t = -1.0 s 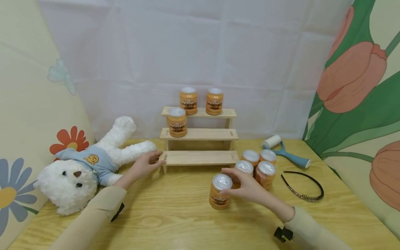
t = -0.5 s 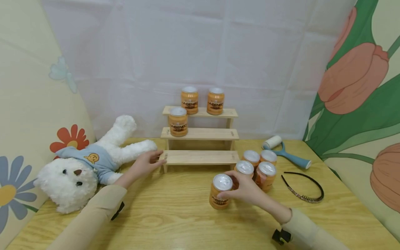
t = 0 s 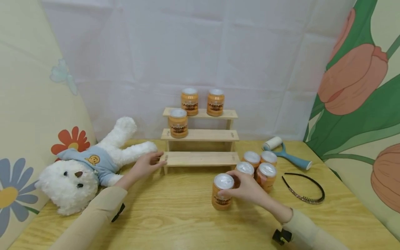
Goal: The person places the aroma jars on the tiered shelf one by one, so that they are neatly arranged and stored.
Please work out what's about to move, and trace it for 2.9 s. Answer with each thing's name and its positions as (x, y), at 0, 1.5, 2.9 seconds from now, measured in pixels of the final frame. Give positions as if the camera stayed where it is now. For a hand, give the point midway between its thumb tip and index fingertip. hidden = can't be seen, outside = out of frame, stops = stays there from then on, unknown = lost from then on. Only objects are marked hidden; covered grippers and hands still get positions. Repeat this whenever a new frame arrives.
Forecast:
orange aroma jar: (223, 192) (216, 136) hidden
right hand: (209, 182) (201, 127) unknown

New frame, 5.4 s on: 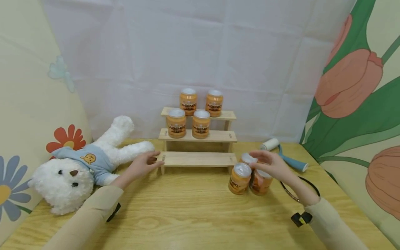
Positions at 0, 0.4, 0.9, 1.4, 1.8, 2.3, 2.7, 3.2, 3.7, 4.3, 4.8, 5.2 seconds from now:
orange aroma jar: (261, 181) (261, 181) (261, 180) (261, 184) (261, 184) (259, 183) (262, 183) (268, 169) (261, 154) (242, 140) (230, 133) (226, 130)
right hand: (236, 158) (245, 164) (248, 167) (247, 171) (248, 173) (246, 174) (248, 172) (255, 158) (248, 142) (233, 130) (219, 122) (215, 120)

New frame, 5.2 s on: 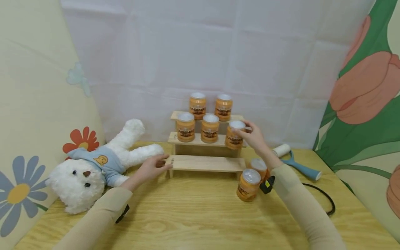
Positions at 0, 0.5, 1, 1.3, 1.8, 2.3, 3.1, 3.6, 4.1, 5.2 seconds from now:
right hand: (224, 124) (221, 122) (220, 122) (221, 122) (222, 124) (231, 135) (238, 161) (236, 170) (231, 172) (231, 178)

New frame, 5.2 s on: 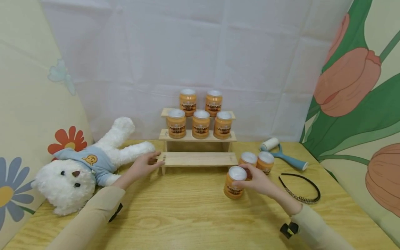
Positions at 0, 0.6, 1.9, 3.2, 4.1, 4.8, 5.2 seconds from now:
orange aroma jar: (235, 183) (231, 184) (195, 157) (177, 149) stops
right hand: (223, 172) (217, 174) (181, 147) (165, 141) (163, 140) (177, 142) (197, 144)

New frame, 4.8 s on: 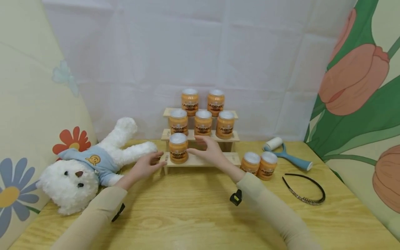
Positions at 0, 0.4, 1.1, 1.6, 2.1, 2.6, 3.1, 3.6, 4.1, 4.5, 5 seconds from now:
orange aroma jar: (267, 166) (267, 166) (267, 166) (267, 166) (267, 166) (268, 167) (269, 172) (264, 179) (253, 184) (244, 174) (229, 165)
right hand: (179, 142) (199, 144) (223, 152) (243, 151) (254, 153) (255, 156) (254, 162) (249, 170) (239, 172) (231, 163) (216, 154)

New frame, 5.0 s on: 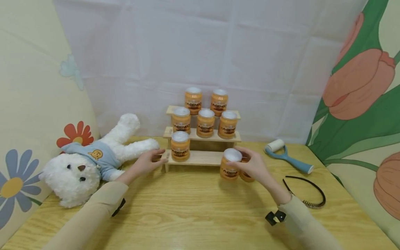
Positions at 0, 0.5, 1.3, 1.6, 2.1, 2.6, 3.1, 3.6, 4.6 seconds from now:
orange aroma jar: (231, 165) (218, 157) (208, 151) (205, 149) stops
orange aroma jar: (248, 169) (248, 169) (248, 169) (248, 169) (248, 169) (248, 169) (248, 169) (249, 167) (255, 161)
right hand: (217, 154) (205, 146) (195, 141) (193, 139) (192, 139) (207, 140) (230, 148) (236, 157) (243, 152)

